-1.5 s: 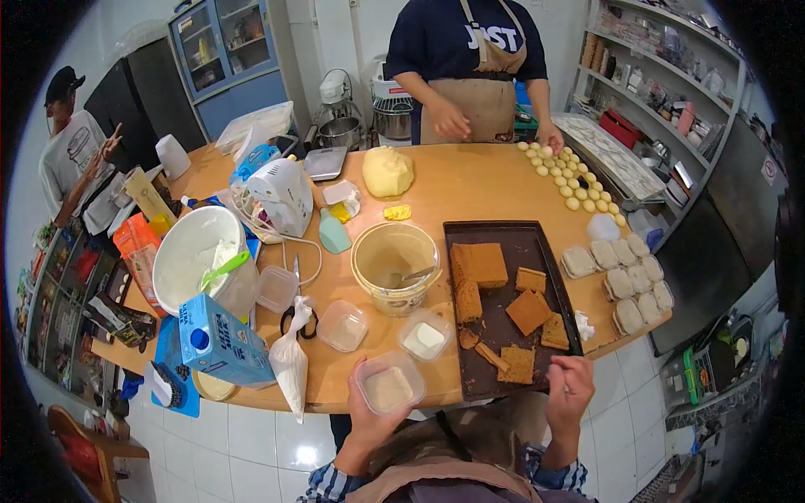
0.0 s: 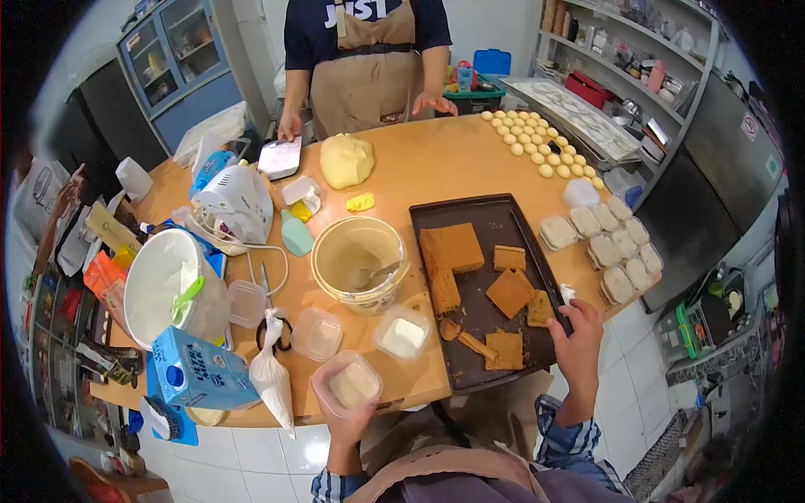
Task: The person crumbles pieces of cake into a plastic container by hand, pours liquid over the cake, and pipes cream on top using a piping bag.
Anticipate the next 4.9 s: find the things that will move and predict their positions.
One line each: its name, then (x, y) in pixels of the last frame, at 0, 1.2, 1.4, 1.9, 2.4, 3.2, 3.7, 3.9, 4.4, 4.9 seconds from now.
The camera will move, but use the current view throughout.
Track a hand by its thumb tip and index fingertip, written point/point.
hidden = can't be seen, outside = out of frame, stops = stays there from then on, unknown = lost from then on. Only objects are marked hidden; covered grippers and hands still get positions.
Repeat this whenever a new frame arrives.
right hand: (552, 324)/(563, 311) (588, 318)/(590, 308) (586, 270)/(587, 265) (473, 287)/(471, 279) (484, 300)/(484, 291) (521, 305)/(525, 298) (516, 312)/(526, 296) (517, 313)/(527, 296) stops

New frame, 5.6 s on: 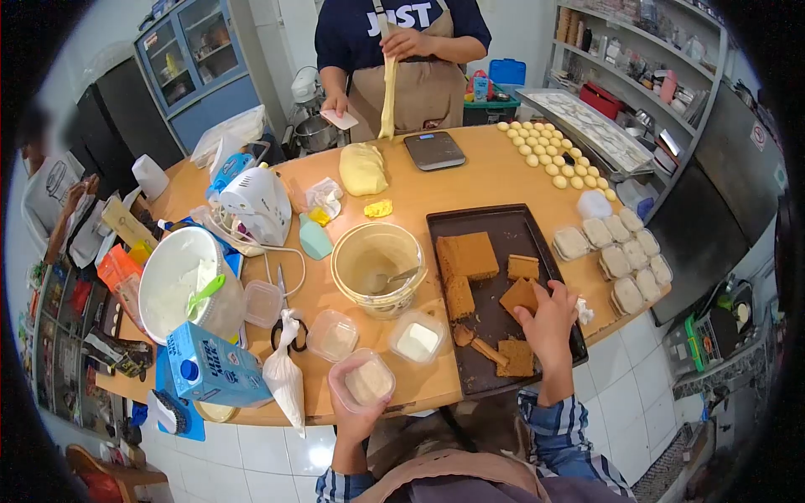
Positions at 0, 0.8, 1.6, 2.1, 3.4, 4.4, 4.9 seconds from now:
clear square plastic container: (362, 381) (363, 381) (363, 381) (363, 382) (363, 383) (380, 385) (388, 385)
large square cake slice: (519, 298) (507, 304) (492, 326) (492, 326) (486, 334) (484, 335) (407, 372)
left hand: (393, 396)/(356, 362) (393, 395)/(357, 363) (392, 395)/(357, 364) (391, 395)/(356, 366) (393, 398)/(356, 366) (412, 401)/(366, 369) (418, 396)/(365, 368)
right hand: (521, 312)/(538, 288) (511, 318)/(517, 297) (521, 320)/(526, 306) (535, 300)/(544, 287) (483, 335)/(499, 317) (492, 329)/(497, 304) (412, 371)/(416, 342)

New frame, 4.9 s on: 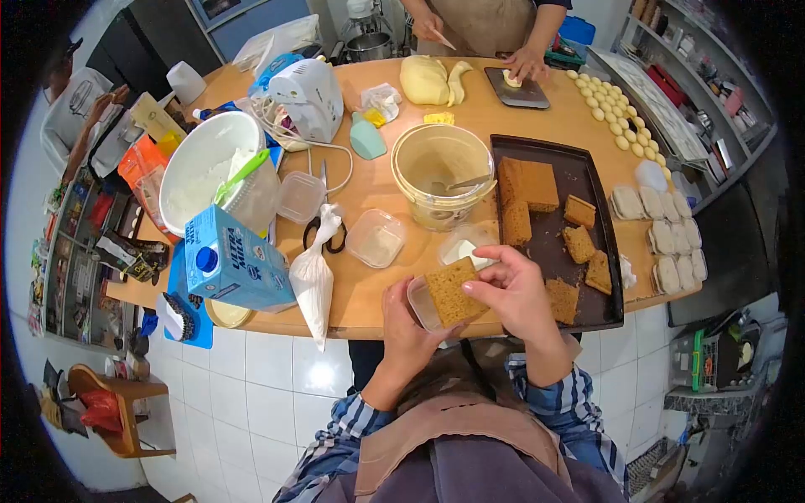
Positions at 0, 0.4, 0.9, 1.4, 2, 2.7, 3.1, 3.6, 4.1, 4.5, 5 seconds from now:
large square cake slice: (455, 290) (443, 295) (552, 273) (555, 258) stops
black-handled knife: hidden hidden hidden hidden (642, 230) (642, 230) (642, 230) (642, 230) (642, 230) (642, 230) (619, 227)
left hand: (458, 320)/(409, 279) (457, 320)/(400, 274) (450, 324)/(396, 272) stops
right hand: (466, 288)/(473, 256) (453, 293)/(460, 264) (564, 272)/(577, 251) (565, 257)/(576, 241) (610, 297)/(619, 282) (615, 298)/(623, 278) (610, 295)/(615, 270) (602, 283)/(607, 261) (617, 270)/(623, 248) (622, 276)/(628, 257) (610, 293)/(620, 280)

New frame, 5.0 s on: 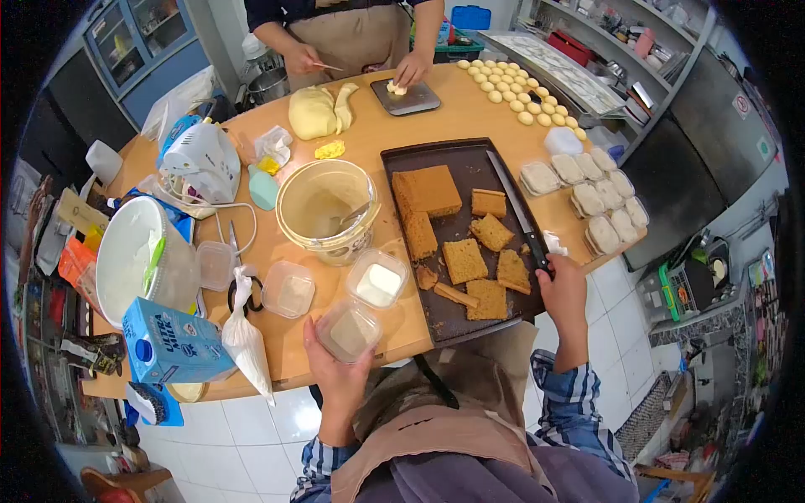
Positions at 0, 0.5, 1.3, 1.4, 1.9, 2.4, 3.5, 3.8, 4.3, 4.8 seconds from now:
small cake slice: (513, 270) (513, 270) (510, 266) (509, 265) (511, 268) (496, 261) (348, 335) stops
right hand: (541, 274)/(549, 258) (541, 274)/(549, 260) (505, 277)/(523, 248) (506, 276)/(522, 244) (512, 274)/(520, 243) (496, 260)/(500, 235) (341, 330)/(328, 302) (339, 335)/(322, 307) (347, 338)/(320, 301) (348, 330)/(325, 303)

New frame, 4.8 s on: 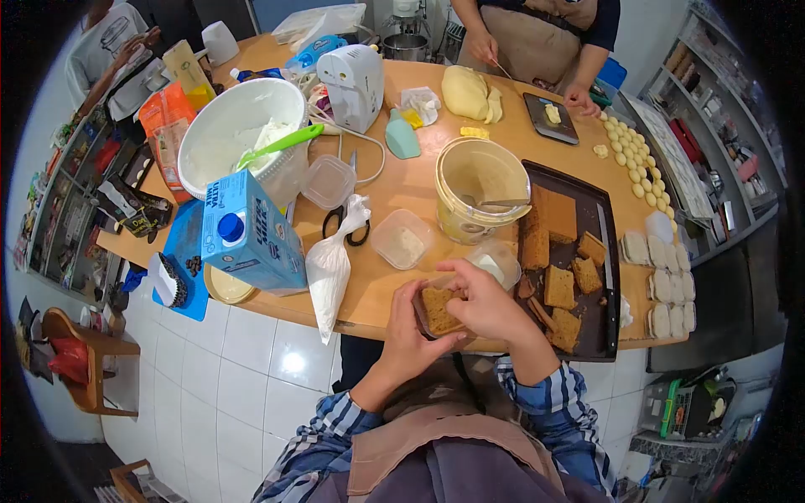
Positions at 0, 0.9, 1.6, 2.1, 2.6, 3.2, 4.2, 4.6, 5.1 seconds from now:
clear square plastic container: (441, 307) (436, 309) (434, 310) (432, 311) (443, 306) (443, 309) (432, 313) (443, 318) (456, 332)
small cake slice: (440, 308) (435, 310) (435, 312) (431, 315) (440, 311) (438, 313) (426, 313) (436, 313) (448, 331)
left hand: (461, 334)/(424, 282) (449, 327)/(426, 286) (447, 329)/(426, 288) (445, 327)/(427, 289) (451, 329)/(429, 288) (456, 335)/(431, 285) (376, 289)/(438, 282) (394, 284)/(455, 292) (407, 289)/(470, 304)
right hand: (452, 303)/(439, 268) (453, 307)/(433, 265) (455, 306)/(437, 270) (449, 314)/(431, 274) (480, 314)/(472, 282) (469, 333)/(461, 302) (440, 357)/(438, 333) (438, 369)/(430, 334) (443, 371)/(441, 319)

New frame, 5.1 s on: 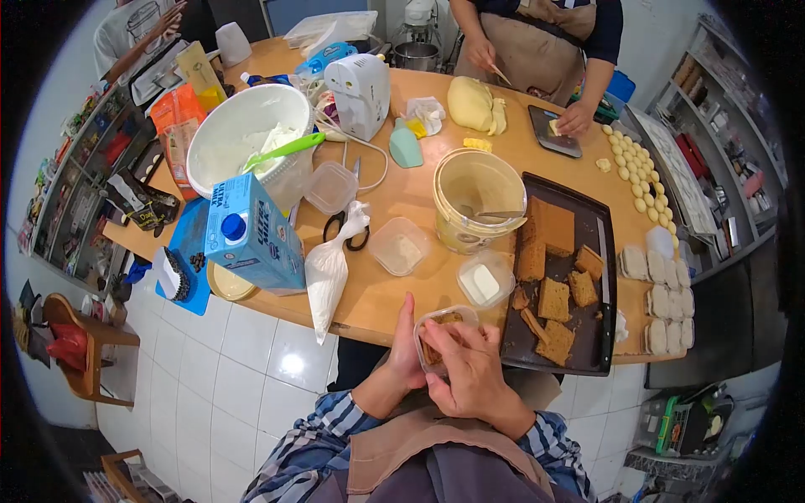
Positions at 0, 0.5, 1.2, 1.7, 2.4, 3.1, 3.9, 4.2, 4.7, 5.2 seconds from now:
clear square plastic container: (447, 338) (444, 336) (448, 340) (416, 326) (418, 322) (463, 332) (470, 339) (468, 339) (448, 328) (408, 304)
small cake slice: (439, 337) (440, 333) (447, 334) (414, 326) (415, 322) (459, 331) (460, 337) (460, 338) (446, 330) (408, 306)
left hand: (402, 295)/(462, 312) (403, 295)/(460, 313) (406, 301)/(464, 319) (387, 295)/(429, 301) (389, 291)/(429, 295) (431, 299)/(476, 308) (434, 306)/(481, 316) (434, 306)/(479, 317) (401, 296)/(463, 303) (360, 290)/(417, 277)
right hand: (431, 375)/(430, 325) (441, 386)/(433, 344) (442, 376)/(437, 335) (605, 335)/(610, 321) (599, 325)/(597, 323) (501, 343)/(504, 331) (497, 361)/(486, 351) (502, 362)/(490, 353) (533, 351)/(530, 336) (603, 326)/(608, 318)

